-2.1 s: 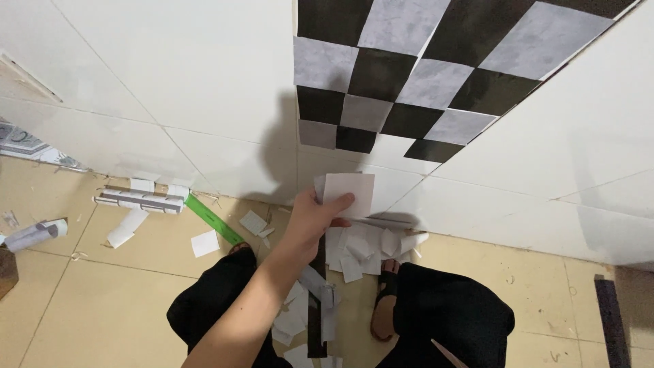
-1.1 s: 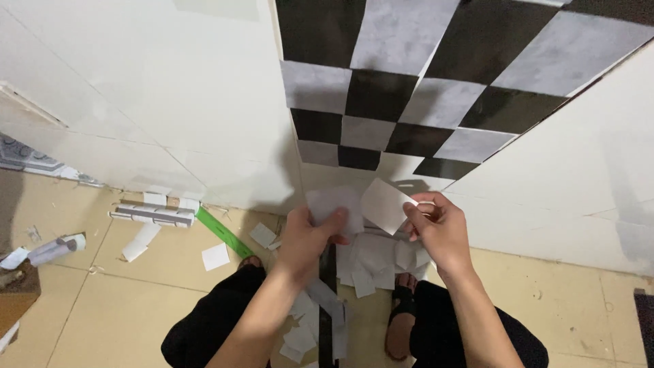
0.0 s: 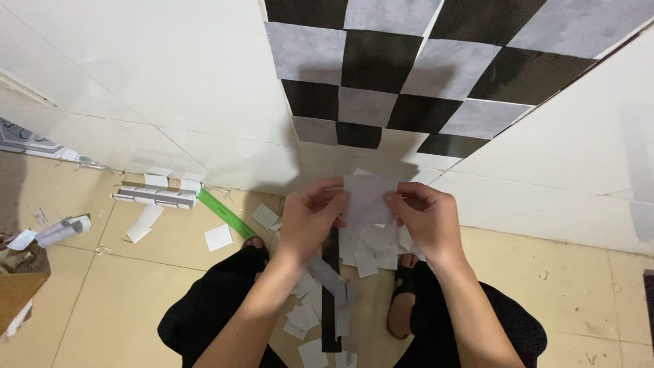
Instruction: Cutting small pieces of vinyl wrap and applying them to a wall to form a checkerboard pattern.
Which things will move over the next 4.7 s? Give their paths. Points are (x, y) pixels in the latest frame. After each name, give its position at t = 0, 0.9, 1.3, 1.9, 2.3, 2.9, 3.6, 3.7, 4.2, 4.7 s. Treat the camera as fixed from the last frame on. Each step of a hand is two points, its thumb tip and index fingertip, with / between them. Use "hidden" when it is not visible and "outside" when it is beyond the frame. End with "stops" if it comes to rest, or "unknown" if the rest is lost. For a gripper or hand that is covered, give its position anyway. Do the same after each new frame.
grey vinyl square: (369, 200) (365, 199) (357, 196) (362, 206) (368, 215) (384, 228) (386, 232) (385, 233) stops
left hand: (345, 196)/(348, 183) (363, 197)/(358, 194) (361, 196)/(357, 194) (362, 199)/(362, 200) (365, 201)/(363, 202) (375, 214)/(371, 206) (375, 219)/(372, 209) stops
right hand: (392, 198)/(391, 191) (362, 208)/(363, 192) (362, 209)/(362, 198) (361, 209)/(362, 203) (369, 208)/(364, 204) (379, 199)/(371, 221) (377, 196)/(371, 223) (378, 196)/(371, 226) (376, 194)/(373, 229) (375, 197)/(381, 231)

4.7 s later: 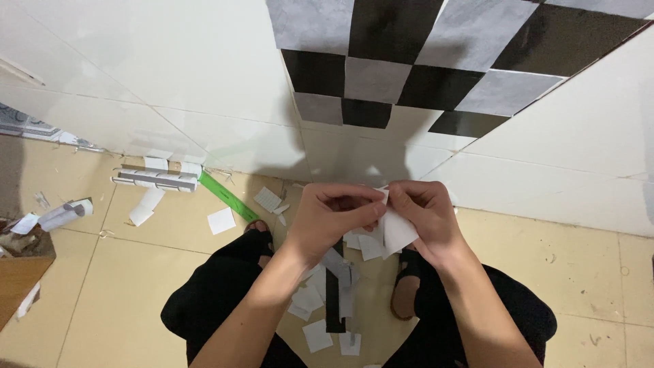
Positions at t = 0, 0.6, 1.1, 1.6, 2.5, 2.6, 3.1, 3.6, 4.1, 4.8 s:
grey vinyl square: (395, 224) (395, 225) (396, 226) (396, 228) (394, 231) (393, 231) (385, 226) (367, 185) (381, 182) (375, 180)
left hand: (385, 208)/(381, 198) (385, 210)/(380, 199) (386, 211)/(382, 201) (386, 214)/(383, 203) (385, 212)/(382, 203) (384, 212)/(381, 202) (374, 199)/(364, 179) (364, 189)/(351, 157) (368, 182)/(366, 175) (369, 183)/(374, 181)
right hand: (383, 181)/(389, 217) (386, 182)/(389, 217) (384, 184)/(384, 216) (383, 187)/(382, 216) (382, 186)/(379, 212) (378, 184)/(374, 210) (368, 201)/(364, 199) (368, 201)/(367, 174) (399, 176)/(387, 172) (395, 176)/(381, 179)

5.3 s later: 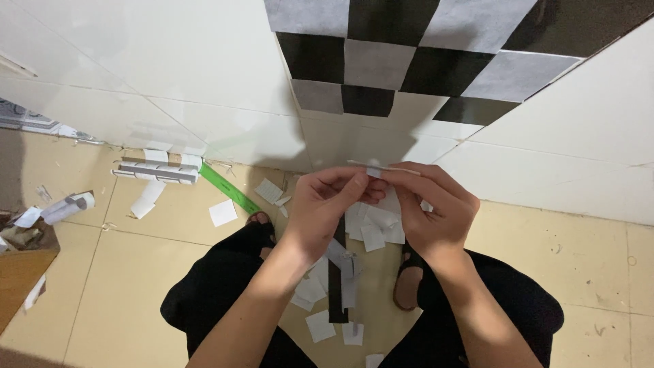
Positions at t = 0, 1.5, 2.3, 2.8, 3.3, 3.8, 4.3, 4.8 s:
grey vinyl square: (376, 172) (371, 215) (353, 242) stops
left hand: (367, 173)/(376, 174) (374, 183)/(366, 182) (373, 214)/(362, 211) (374, 218)/(362, 216) (373, 220)/(364, 216) stops
right hand: (397, 167)/(382, 171) (405, 179)/(378, 188) (382, 194)/(375, 210) (382, 201)/(374, 214) (384, 199)/(373, 214) (384, 200)/(374, 215) (383, 201)/(376, 216) (382, 204)/(380, 218)

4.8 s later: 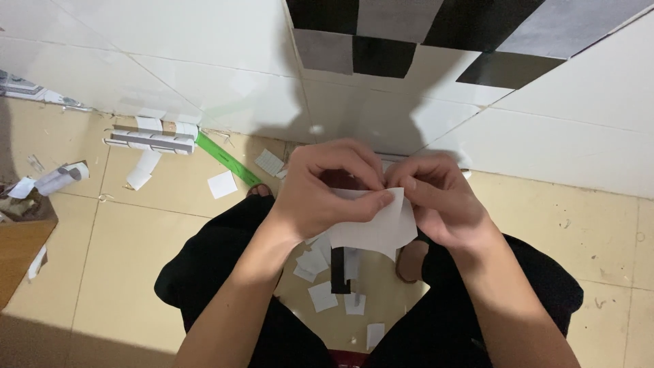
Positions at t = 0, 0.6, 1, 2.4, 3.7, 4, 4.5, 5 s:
grey vinyl square: (367, 223) (366, 215) (364, 183) (381, 154) (370, 169) (397, 159) (445, 101) (433, 88)
white-backed vinyl square: (409, 225) (409, 212) (404, 206) (399, 208) (417, 179) (418, 160) (418, 134) (412, 113)
left hand: (391, 197)/(381, 190) (386, 193)/(382, 189) (385, 170)/(369, 152) (357, 143)/(369, 145) (352, 154)/(366, 148) (382, 169)/(396, 155) (394, 133)/(400, 97) (415, 80)/(408, 72)
right hand: (398, 180)/(394, 195) (394, 182)/(391, 184) (402, 165)/(394, 173) (404, 157)/(396, 167) (381, 175)/(385, 161) (418, 143)/(425, 138) (460, 107)/(478, 82) (447, 98)/(477, 73)

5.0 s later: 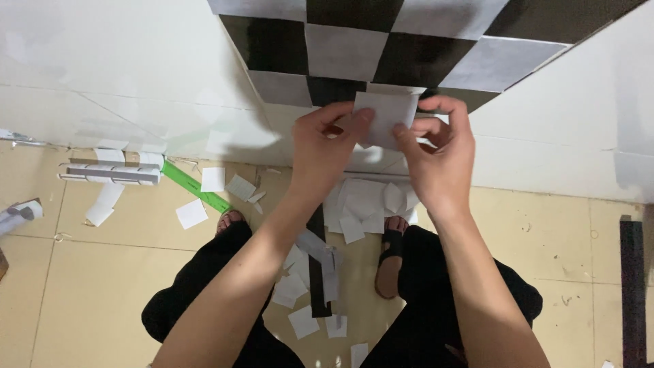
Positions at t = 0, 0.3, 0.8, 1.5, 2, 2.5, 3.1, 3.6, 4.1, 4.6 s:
grey vinyl square: (385, 120) (391, 114) (393, 108) (394, 105) (393, 105) (392, 105) (392, 114) (393, 108) stops
left hand: (368, 113)/(362, 104) (373, 106)/(365, 97) (369, 97)/(365, 95) (374, 94)/(366, 93) (378, 92)/(366, 93) (377, 91)/(363, 97) (376, 94)/(367, 100) (373, 96)/(368, 101) (375, 92)/(367, 96) (380, 88)/(368, 97)
right hand: (399, 128)/(423, 106) (411, 118)/(421, 116) (417, 107)/(419, 110) (416, 96)/(419, 108) (412, 91)/(416, 109) (411, 91)/(416, 110) (412, 104)/(416, 110) (414, 104)/(415, 112) (415, 96)/(416, 106) (412, 90)/(413, 107)

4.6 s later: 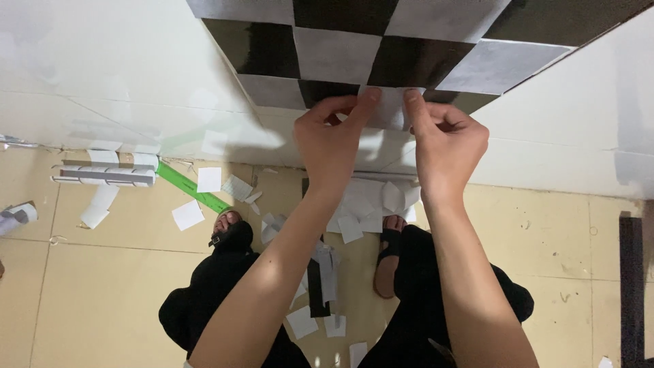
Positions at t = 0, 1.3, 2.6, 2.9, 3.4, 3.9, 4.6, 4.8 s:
left hand: (375, 91)/(363, 99) (353, 117)/(352, 110) (349, 245)/(347, 258) (342, 244)/(344, 261) (340, 243)/(343, 259) (345, 242)/(344, 255) (291, 187)/(286, 172) (293, 197)/(288, 178)
right hand: (409, 93)/(410, 109) (393, 113)/(397, 128) (376, 116)/(371, 109) (366, 129)/(361, 115) (406, 119)/(391, 105) (376, 129)/(375, 106) (353, 183)/(362, 169) (353, 193)/(359, 179)

